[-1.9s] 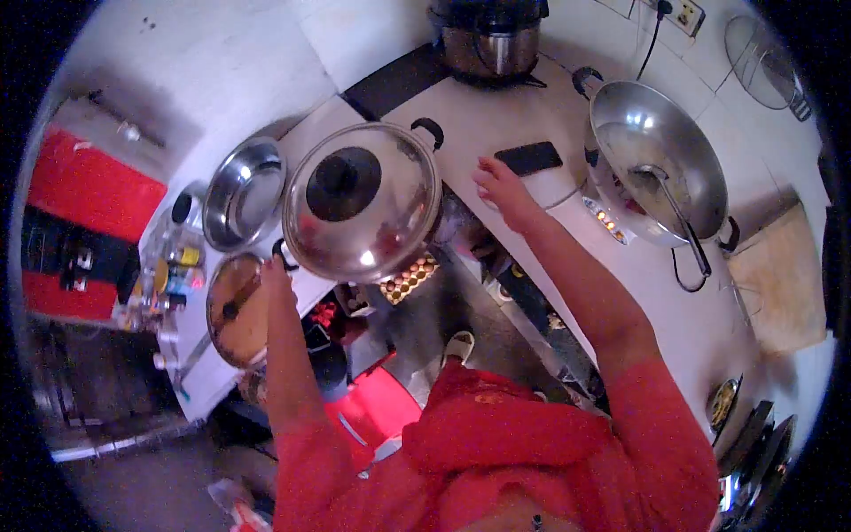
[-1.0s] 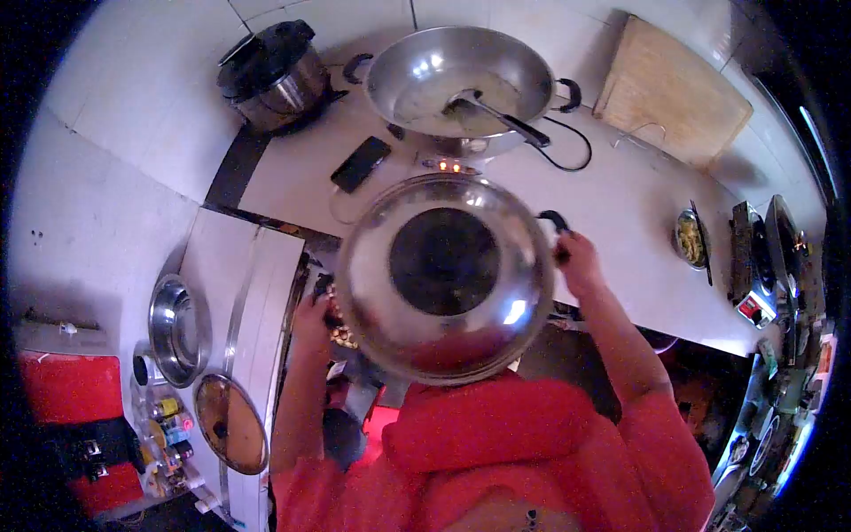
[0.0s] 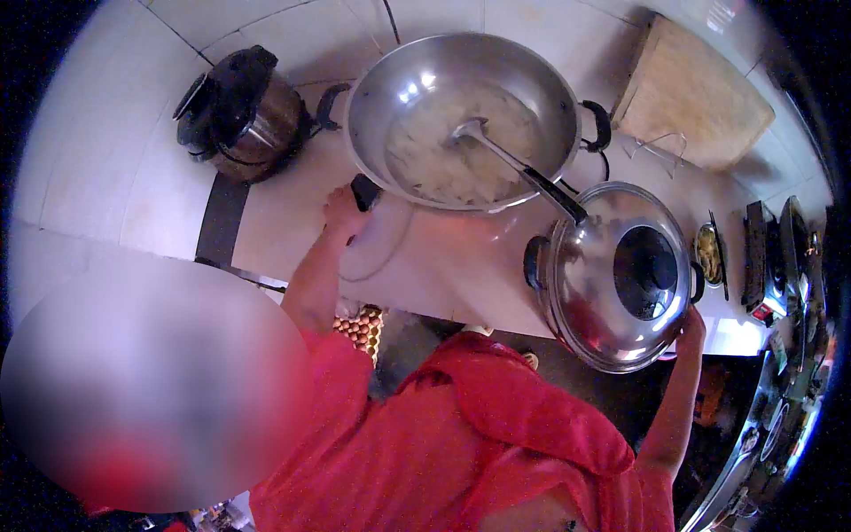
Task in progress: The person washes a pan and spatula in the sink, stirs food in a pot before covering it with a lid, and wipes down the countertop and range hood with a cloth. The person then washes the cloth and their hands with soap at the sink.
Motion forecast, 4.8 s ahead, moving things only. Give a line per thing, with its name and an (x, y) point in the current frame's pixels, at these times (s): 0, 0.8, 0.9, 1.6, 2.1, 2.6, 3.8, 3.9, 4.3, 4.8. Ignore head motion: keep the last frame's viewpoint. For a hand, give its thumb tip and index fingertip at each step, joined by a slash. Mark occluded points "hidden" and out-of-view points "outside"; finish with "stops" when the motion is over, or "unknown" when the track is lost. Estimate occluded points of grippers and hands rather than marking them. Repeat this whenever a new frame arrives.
left hand: (368, 214)/(348, 182) (520, 266)/(516, 259) (531, 259)/(528, 255) (533, 238)/(524, 237) (534, 238)/(525, 238) (529, 224)/(529, 232) (485, 227)/(472, 204) (490, 218)/(483, 199) (482, 201)/(482, 194) (560, 263)/(543, 243)
right hand: (692, 308)/(685, 302) (698, 293)/(694, 297) (697, 293)/(693, 299) (694, 295)/(691, 300) (693, 297)/(691, 299) (691, 364)/(688, 356) (678, 418)/(678, 411) (678, 415)/(677, 408) (673, 421)/(674, 413) (714, 447)/(719, 445)

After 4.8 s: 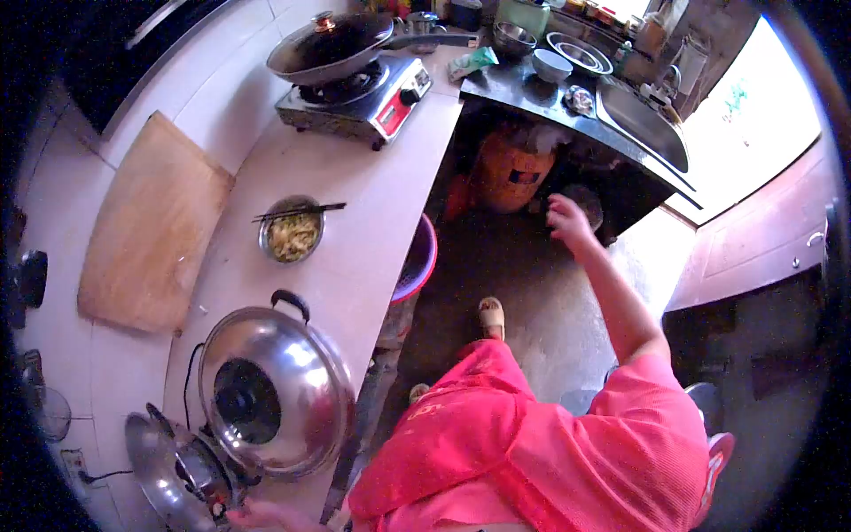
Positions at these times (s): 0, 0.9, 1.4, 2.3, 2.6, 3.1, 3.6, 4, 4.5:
polka-dot cloth: (578, 100) (546, 95) (388, 163) (283, 157) (343, 172) (477, 218) (524, 88) (425, 149) (365, 268)
left hand: (232, 499)/(221, 505) (402, 235)/(392, 229) (367, 241)/(364, 235) (407, 241)/(411, 237) (417, 224)/(426, 213) (479, 217)/(486, 212) (525, 201)/(528, 197) (497, 220)/(498, 216) (425, 291)/(425, 285)
right hand: (549, 215)/(550, 199) (552, 100)/(550, 100) (373, 181)/(370, 158) (298, 161)/(285, 161) (364, 167)/(345, 172) (505, 203)/(492, 200) (539, 91)/(536, 81) (451, 130)/(435, 117) (391, 260)/(371, 263)

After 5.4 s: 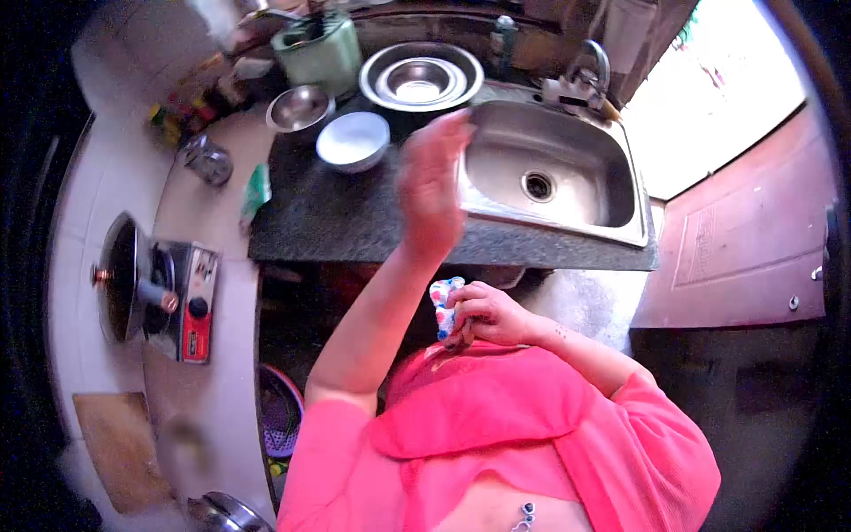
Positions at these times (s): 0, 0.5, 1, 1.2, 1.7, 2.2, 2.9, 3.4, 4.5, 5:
polka-dot cloth: (448, 309) (435, 219) (393, 211) (393, 211) (393, 211) (393, 211) (393, 211) (393, 211) (358, 351) (369, 292)
left hand: (448, 140)/(459, 120) (481, 211)/(466, 186) (537, 168)/(524, 152) (577, 124)/(572, 127) (557, 118)/(566, 131) (553, 134)/(551, 137) (573, 137)/(578, 141) (651, 145)/(635, 128) (351, 375)/(323, 365) (318, 305)/(286, 287)
right hand: (467, 330)/(462, 326) (497, 216)/(484, 174) (597, 87)/(591, 95) (600, 98)/(592, 100) (580, 125)/(561, 126) (577, 131)/(562, 134) (605, 90)/(609, 74) (675, 101)/(656, 75) (339, 364)/(336, 363) (378, 248)/(375, 241)

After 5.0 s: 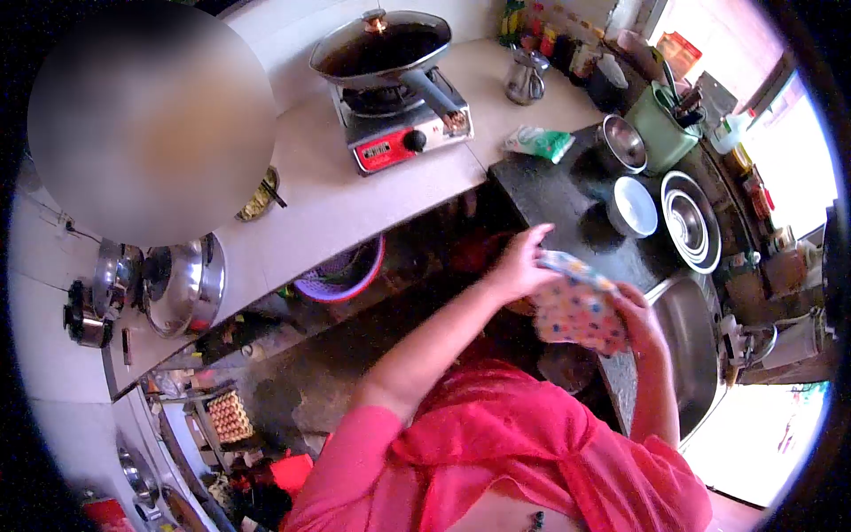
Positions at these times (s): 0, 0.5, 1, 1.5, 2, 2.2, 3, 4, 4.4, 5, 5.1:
polka-dot cloth: (578, 306) (587, 220) (587, 220) (555, 266) (508, 257) (384, 206) (302, 137) (269, 180) (283, 197) stops
left hand: (552, 272)/(548, 235) (456, 252)/(458, 243) (377, 270)/(370, 257) (372, 297)/(371, 284) (348, 301)/(350, 292) (312, 288)/(312, 283) (265, 287)/(269, 286) (293, 212)/(288, 207) (333, 226)/(321, 202) stops
right hand: (614, 293)/(610, 285) (497, 237)/(482, 229) (447, 228)/(436, 221) (582, 254)/(589, 232) (534, 248)/(538, 246) (457, 202)/(461, 198) (316, 157)/(312, 145) (299, 210)/(286, 201) outside unknown

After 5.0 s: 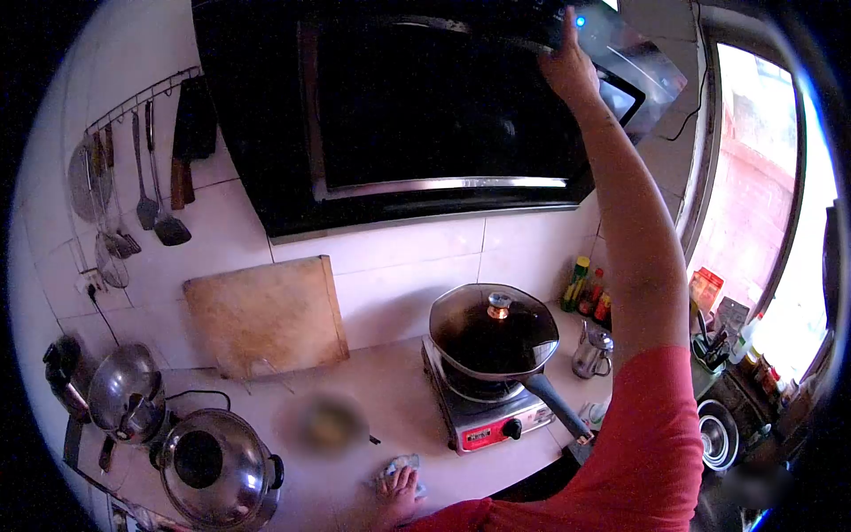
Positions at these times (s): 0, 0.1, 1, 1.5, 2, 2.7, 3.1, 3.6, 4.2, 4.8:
polka-dot cloth: (399, 476) (400, 476) (362, 501) (455, 530) (512, 516) (473, 521) outside outside (545, 205) (478, 182)
left hand: (425, 499)/(413, 473) (423, 498)/(414, 473) (382, 513)/(373, 493) (430, 507)/(429, 505) (480, 516)/(478, 514) outside/(418, 520) outside/(413, 527) outside/(439, 516) (418, 472)/(419, 467) (434, 459)/(436, 459)
right hand: (543, 53)/(575, 13) (549, 53)/(569, 15) outside/(494, 520) outside (522, 493)/(508, 499) (508, 484)/(499, 485) (483, 499)/(474, 497) (476, 515)/(464, 501) (557, 196)/(559, 194) (450, 201)/(457, 181)

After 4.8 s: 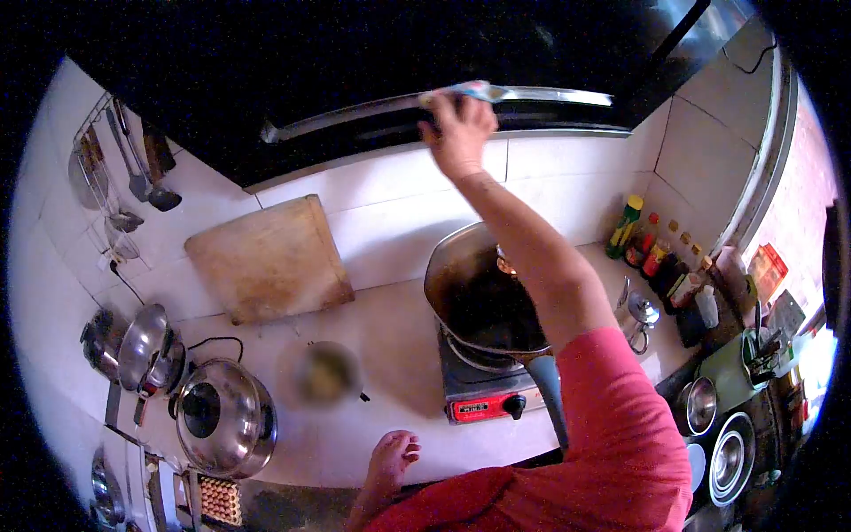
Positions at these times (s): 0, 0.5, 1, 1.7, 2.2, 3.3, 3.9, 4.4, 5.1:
polka-dot cloth: (463, 94) (574, 89) (705, 316) hidden hidden outside hidden hidden hidden
left hand: (404, 437)/(409, 436) (425, 435)/(428, 435) (470, 508)/(476, 505) unknown
right hand: (431, 123)/(436, 96) (555, 111)/(550, 94) (736, 335)/(745, 297) unknown

